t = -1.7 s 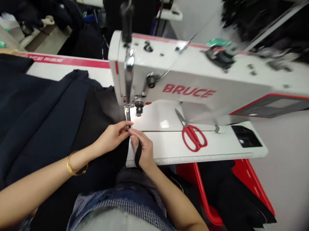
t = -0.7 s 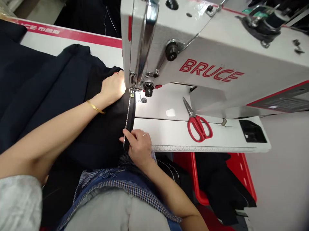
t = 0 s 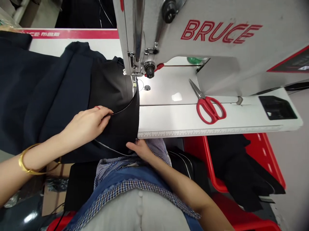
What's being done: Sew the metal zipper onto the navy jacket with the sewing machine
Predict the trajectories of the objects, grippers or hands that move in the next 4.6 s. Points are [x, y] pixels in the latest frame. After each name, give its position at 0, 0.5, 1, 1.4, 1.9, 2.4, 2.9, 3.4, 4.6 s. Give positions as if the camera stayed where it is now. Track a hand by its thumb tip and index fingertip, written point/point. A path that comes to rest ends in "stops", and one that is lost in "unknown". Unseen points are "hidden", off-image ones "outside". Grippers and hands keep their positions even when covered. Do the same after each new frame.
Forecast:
navy jacket: [65, 96] [65, 97] [65, 102] [62, 103] [52, 101] [54, 93] [61, 81] [60, 83] [71, 88]
metal zipper on black tape: [115, 113] [104, 114] [125, 133] [129, 132] [131, 132] [134, 127] [134, 122] stops
left hand: [110, 118]/[114, 112] [98, 123]/[100, 116] [116, 148]/[123, 136] [120, 148]/[127, 140] [128, 143]/[128, 144] [126, 95]/[128, 94] [132, 78]/[135, 72] unknown
right hand: [124, 144]/[125, 133] [124, 150]/[123, 135] [127, 141]/[124, 144] [128, 140]/[129, 148] [137, 141]/[128, 142] [136, 138]/[131, 138] [134, 137]/[128, 136] [135, 138]/[129, 136] [138, 135]/[132, 134]

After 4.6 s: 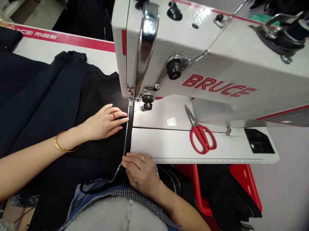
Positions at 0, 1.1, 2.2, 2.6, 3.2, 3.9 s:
navy jacket: [56, 109] [53, 113] [60, 108] [59, 104] [32, 102] [65, 97]
metal zipper on black tape: [127, 149] [127, 142] [128, 142] [128, 130] [127, 123] [130, 125]
left hand: [121, 126]/[130, 120] [120, 146]/[125, 138] [121, 141]/[128, 135] [123, 125]/[129, 120] [119, 132]/[127, 126] [127, 124]/[131, 122]
right hand: [127, 166]/[121, 163] [126, 164]/[122, 153] [127, 158]/[121, 153] [128, 139]/[123, 137] [130, 130]/[127, 127] [129, 136]/[128, 136]

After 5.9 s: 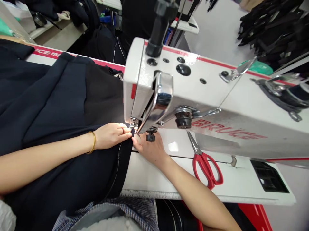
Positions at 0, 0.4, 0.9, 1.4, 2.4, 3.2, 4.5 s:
navy jacket: [58, 119] [6, 125] [16, 131] [8, 145] [21, 156] outside hidden
metal zipper on black tape: [125, 154] [116, 177] [95, 163] [67, 153] [79, 109] [32, 193] outside
left hand: [128, 136]/[129, 137] [126, 144]/[128, 138] [72, 185]/[95, 167] [40, 179]/[27, 155] [23, 112]/[18, 108] outside unknown
right hand: [134, 137]/[137, 135] [118, 172]/[120, 167] [113, 203]/[111, 188] [108, 222]/[120, 181] outside outside unknown

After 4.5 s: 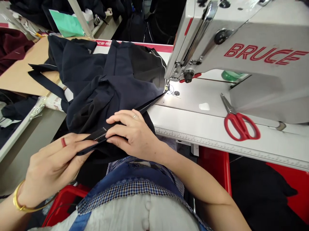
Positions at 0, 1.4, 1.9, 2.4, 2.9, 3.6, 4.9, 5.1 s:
navy jacket: [101, 90] [107, 95] [114, 89] [116, 88] [119, 88] [120, 81] [128, 75] [127, 72]
metal zipper on black tape: [140, 109] [157, 129] [157, 132] [157, 125] [160, 126] [163, 120] [165, 111] [167, 109]
right hand: [107, 139]/[107, 137] [148, 160]/[145, 161] [148, 159]/[145, 160] [148, 155]/[146, 157] [153, 158]/[152, 161] [159, 150]/[155, 150] [164, 136]/[159, 135] [166, 128]/[161, 127]

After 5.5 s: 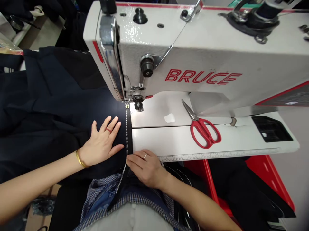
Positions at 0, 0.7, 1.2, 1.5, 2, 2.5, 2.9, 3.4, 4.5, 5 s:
navy jacket: [58, 112] [55, 108] [28, 123] [23, 128] [15, 127] [31, 123] [36, 119] [50, 120] [65, 106] [54, 107]
metal zipper on black tape: [129, 135] [129, 127] [117, 96] [115, 102] [115, 120] [116, 119] [126, 121] [127, 125] [127, 119] [127, 116]
left hand: [122, 143]/[121, 123] [124, 126]/[124, 110] [120, 115]/[120, 104] [123, 173]/[121, 161] [114, 130]/[112, 125] [118, 132]/[118, 131] [114, 142]/[116, 137] [120, 157]/[123, 140] [120, 138]/[125, 130] [122, 130]/[126, 127]
right hand: [131, 164]/[127, 162] [132, 145]/[129, 147] [131, 130]/[127, 133] [126, 132]/[124, 134] [119, 128]/[122, 131] [123, 127]/[124, 129] [126, 135]/[124, 135] [130, 144]/[126, 141] [128, 139]/[125, 138] [129, 133]/[129, 134]

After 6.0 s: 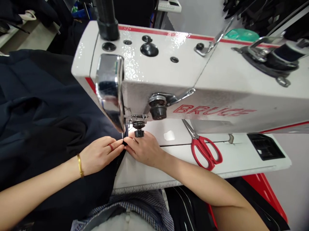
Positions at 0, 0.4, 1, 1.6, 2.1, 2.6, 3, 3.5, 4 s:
navy jacket: [48, 125] [46, 126] [49, 128] [10, 145] outside outside outside [7, 151] [24, 131]
metal zipper on black tape: [125, 133] [122, 148] [122, 138] [122, 134] [106, 145] [111, 135] [108, 145] [124, 135] [124, 138]
left hand: [119, 149]/[126, 147] [118, 146]/[121, 144] [120, 135]/[121, 132] [89, 204]/[96, 183] [27, 121]/[42, 120] [111, 143]/[105, 123] [112, 156]/[104, 136] [110, 160]/[115, 156] [114, 155]/[123, 153]
right hand: [124, 146]/[126, 141] [126, 146]/[124, 146] [125, 138]/[126, 139] [123, 137]/[129, 139] [119, 133]/[109, 123] [112, 131]/[111, 127] [110, 137]/[107, 136] [127, 153]/[127, 154] [127, 153]/[127, 148]

